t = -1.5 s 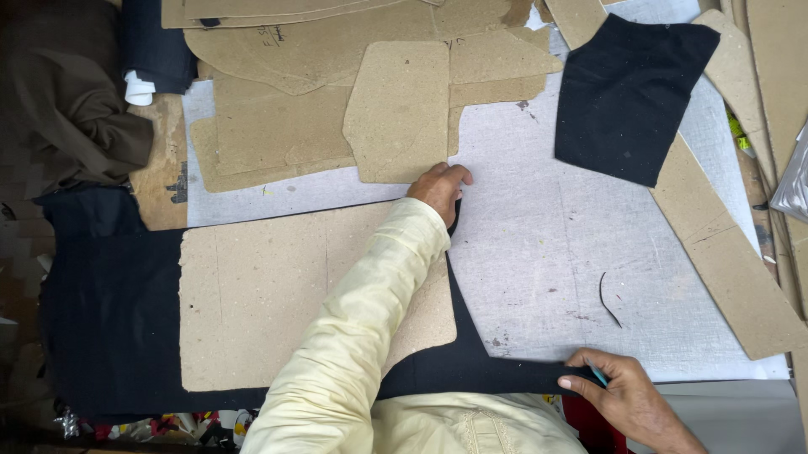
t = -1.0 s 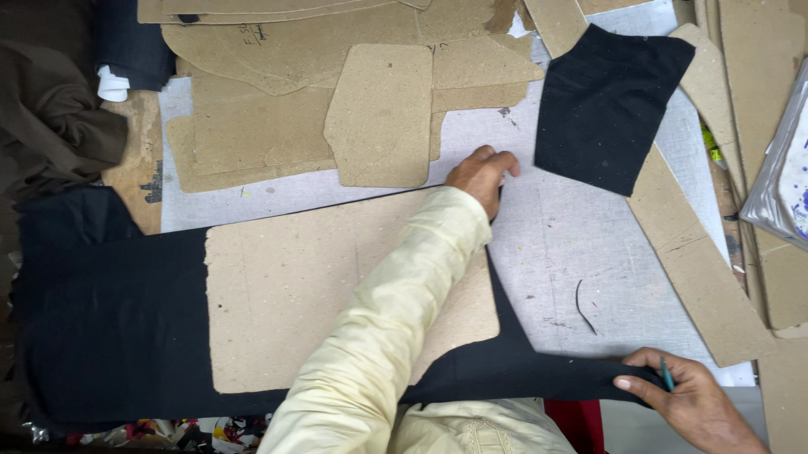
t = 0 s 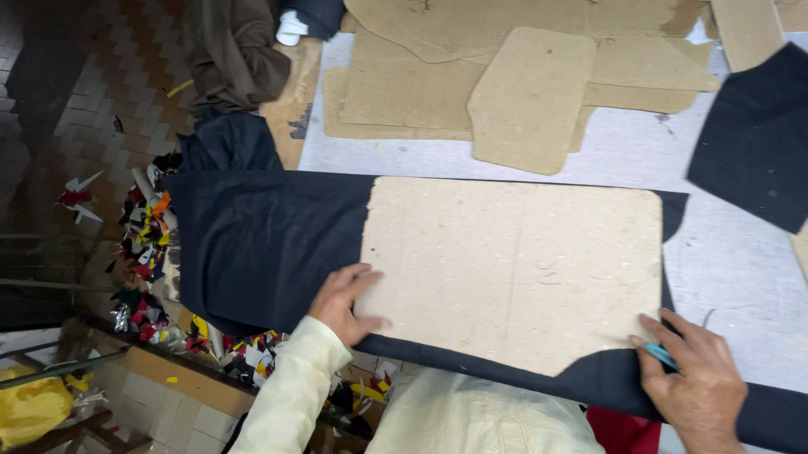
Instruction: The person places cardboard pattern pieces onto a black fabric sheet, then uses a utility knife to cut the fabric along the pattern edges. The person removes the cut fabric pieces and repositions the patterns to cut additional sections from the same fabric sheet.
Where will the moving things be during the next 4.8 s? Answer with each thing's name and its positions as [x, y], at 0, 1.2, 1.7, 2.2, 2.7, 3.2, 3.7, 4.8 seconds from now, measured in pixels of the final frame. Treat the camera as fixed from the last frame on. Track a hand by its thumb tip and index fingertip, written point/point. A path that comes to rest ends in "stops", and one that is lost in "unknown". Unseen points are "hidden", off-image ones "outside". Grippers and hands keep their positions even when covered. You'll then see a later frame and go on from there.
large cardboard pattern piece: [515, 267] [493, 276] [492, 273] [498, 275] [502, 278] [500, 276] [488, 280] [504, 270]
blue utility knife: [660, 354] [647, 362] [646, 363] [648, 365] [652, 370] [646, 369] [678, 295] [719, 314]
left hand: [386, 320]/[381, 273] [382, 343]/[374, 293] [382, 343]/[374, 293] [382, 343]/[372, 292] [385, 343]/[373, 292] [382, 341]/[372, 292] [379, 343]/[370, 295] [448, 284]/[419, 217]
right hand: [639, 344]/[651, 320] [624, 353]/[648, 324] [622, 353]/[644, 324] [623, 354]/[644, 327] [623, 360]/[644, 333] [621, 353]/[644, 326] [630, 305]/[688, 259] [536, 278]/[592, 226]

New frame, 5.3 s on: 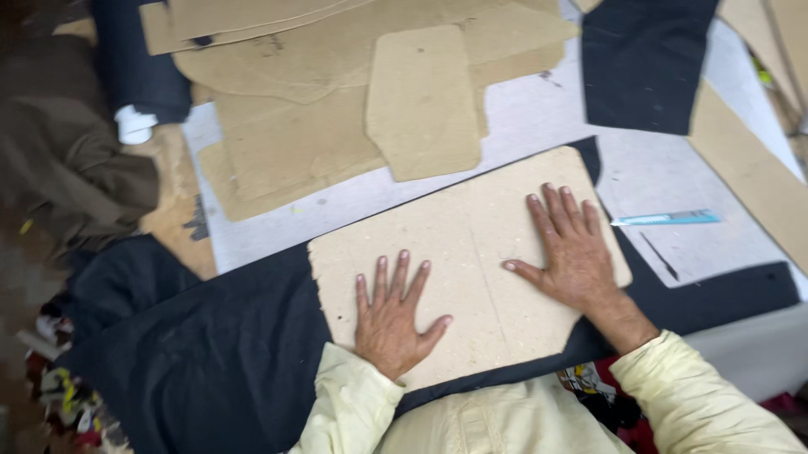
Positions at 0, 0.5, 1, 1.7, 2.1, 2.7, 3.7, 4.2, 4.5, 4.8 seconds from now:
large cardboard pattern piece: [467, 267] [467, 267] [471, 267] [320, 315] [321, 311] [473, 268] [460, 269] [460, 269] [470, 270] [475, 269]
blue utility knife: [667, 219] [667, 219] [667, 219] [667, 219] [667, 219] [667, 219] [633, 227] [587, 242] [597, 244] [606, 236]
left hand: [446, 320]/[423, 263] [435, 314]/[409, 262] [430, 313]/[407, 262] [424, 314]/[401, 263] [427, 310]/[405, 260] [422, 312]/[398, 262] [425, 310]/[403, 260] [425, 308]/[401, 260] [356, 283]/[328, 242] [353, 281]/[324, 242]
right hand: [507, 267]/[541, 199] [566, 327]/[585, 312] [548, 334]/[552, 331] [381, 427]/[368, 405] [384, 423]/[372, 403] [548, 330]/[560, 348] [656, 228]/[644, 214] [571, 255]/[579, 218] [574, 249]/[584, 217] [579, 244]/[591, 216]

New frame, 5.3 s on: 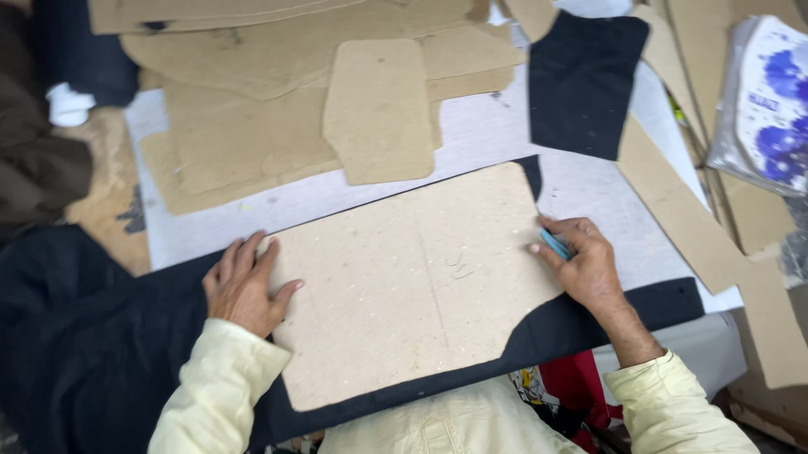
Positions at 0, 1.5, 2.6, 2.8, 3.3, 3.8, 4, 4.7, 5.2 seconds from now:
large cardboard pattern piece: [414, 285] [413, 259] [413, 259] [413, 259] [413, 259] [413, 259] [413, 259] [398, 274] [370, 296]
blue utility knife: [554, 243] [525, 189] [553, 281] [553, 281] [536, 157] [535, 199] [541, 196] [509, 221] [509, 218]
small pointed black fabric scrap: hidden hidden [530, 180] [530, 180] [522, 171] [569, 162] [569, 162] hidden hidden
left hand: [300, 286]/[273, 244] [528, 259]/[509, 177] [530, 261]/[512, 177] [529, 261]/[510, 177] [531, 256]/[497, 179] [506, 254]/[491, 193] [444, 304]/[437, 267] [344, 392]/[294, 370] [376, 417]/[375, 408]
right hand: [541, 244]/[548, 218] [524, 192]/[520, 171] [547, 280]/[547, 258] [546, 283]/[546, 259] [522, 179]/[538, 130] [522, 205]/[528, 182] [526, 209]/[533, 191] [494, 232]/[517, 215] [494, 233]/[510, 215]

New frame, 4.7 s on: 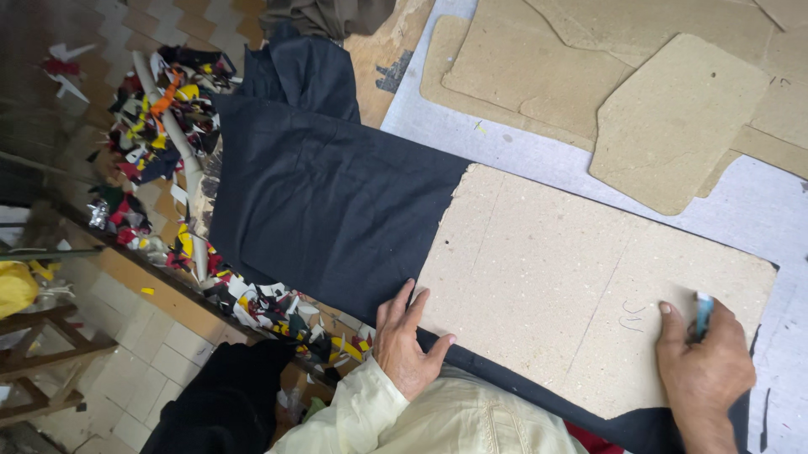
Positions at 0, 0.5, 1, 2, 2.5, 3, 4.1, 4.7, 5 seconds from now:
large cardboard pattern piece: [593, 290] [584, 297] [574, 290] [592, 291] stops
blue utility knife: [702, 315] [713, 315] [717, 320] [764, 277] [444, 235] [434, 246] [433, 243] [450, 206] [463, 194]
left hand: [450, 340]/[421, 292] [499, 393]/[505, 386] [471, 365]/[478, 358] [444, 300]/[429, 261] [448, 306]/[433, 262] [451, 304]/[433, 264] [446, 307]/[430, 269] [439, 309]/[431, 270] [437, 309]/[432, 272]
right hand: [675, 313]/[716, 316] [680, 316]/[716, 313] [685, 324]/[713, 322] [729, 284]/[742, 280] [466, 223]/[440, 235] [446, 238]/[439, 237] [458, 236]/[438, 232] [470, 195]/[452, 197] [488, 167]/[467, 182]

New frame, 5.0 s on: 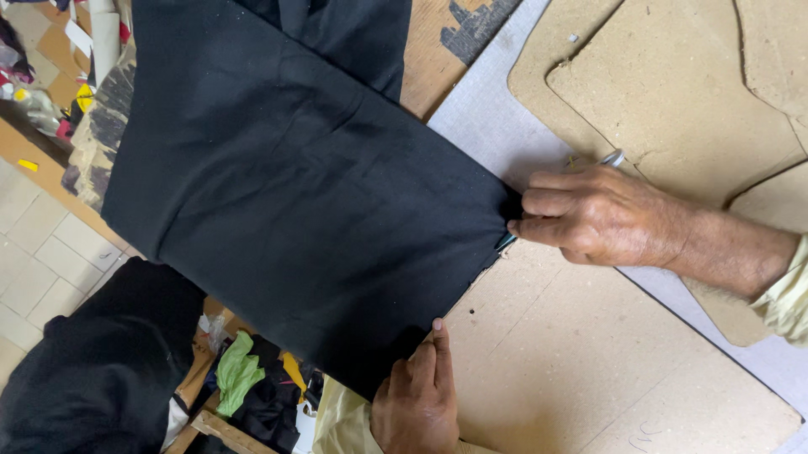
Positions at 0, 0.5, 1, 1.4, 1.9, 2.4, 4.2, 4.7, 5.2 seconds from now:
large cardboard pattern piece: [606, 372] [606, 372] [584, 385] [526, 330] [536, 328] [544, 211] [684, 114] stops
blue utility knife: [509, 240] [755, 103] outside outside outside outside hidden hidden hidden
left hand: [429, 365]/[434, 320] [432, 363]/[430, 315] [423, 374]/[415, 316] [394, 305]/[381, 262] [426, 281]/[443, 245] [402, 191]/[411, 141] [457, 404]/[470, 393] [454, 401]/[473, 377] [451, 444]/[497, 343]
right hand: [555, 216]/[520, 226] [649, 164]/[601, 148] outside outside outside outside unknown

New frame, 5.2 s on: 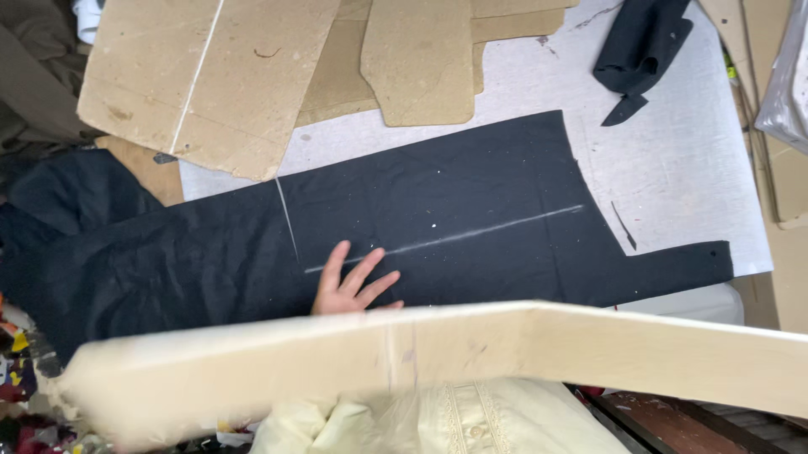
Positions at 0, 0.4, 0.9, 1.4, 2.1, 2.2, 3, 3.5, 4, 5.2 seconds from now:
blue utility knife: hidden [633, 259] [614, 230] [605, 267] stops
long cardboard strip: hidden [516, 294] [478, 264] [477, 257] [475, 256] [475, 256] [481, 253] stops
left hand: [312, 318]/[349, 254] [303, 381]/[315, 329] [299, 315]/[285, 300] [308, 308]/[285, 290] [319, 326]/[291, 289] [318, 326]/[290, 288] [319, 324]/[311, 286] [320, 327]/[309, 289] [321, 321]/[312, 283] [321, 323]/[313, 283]

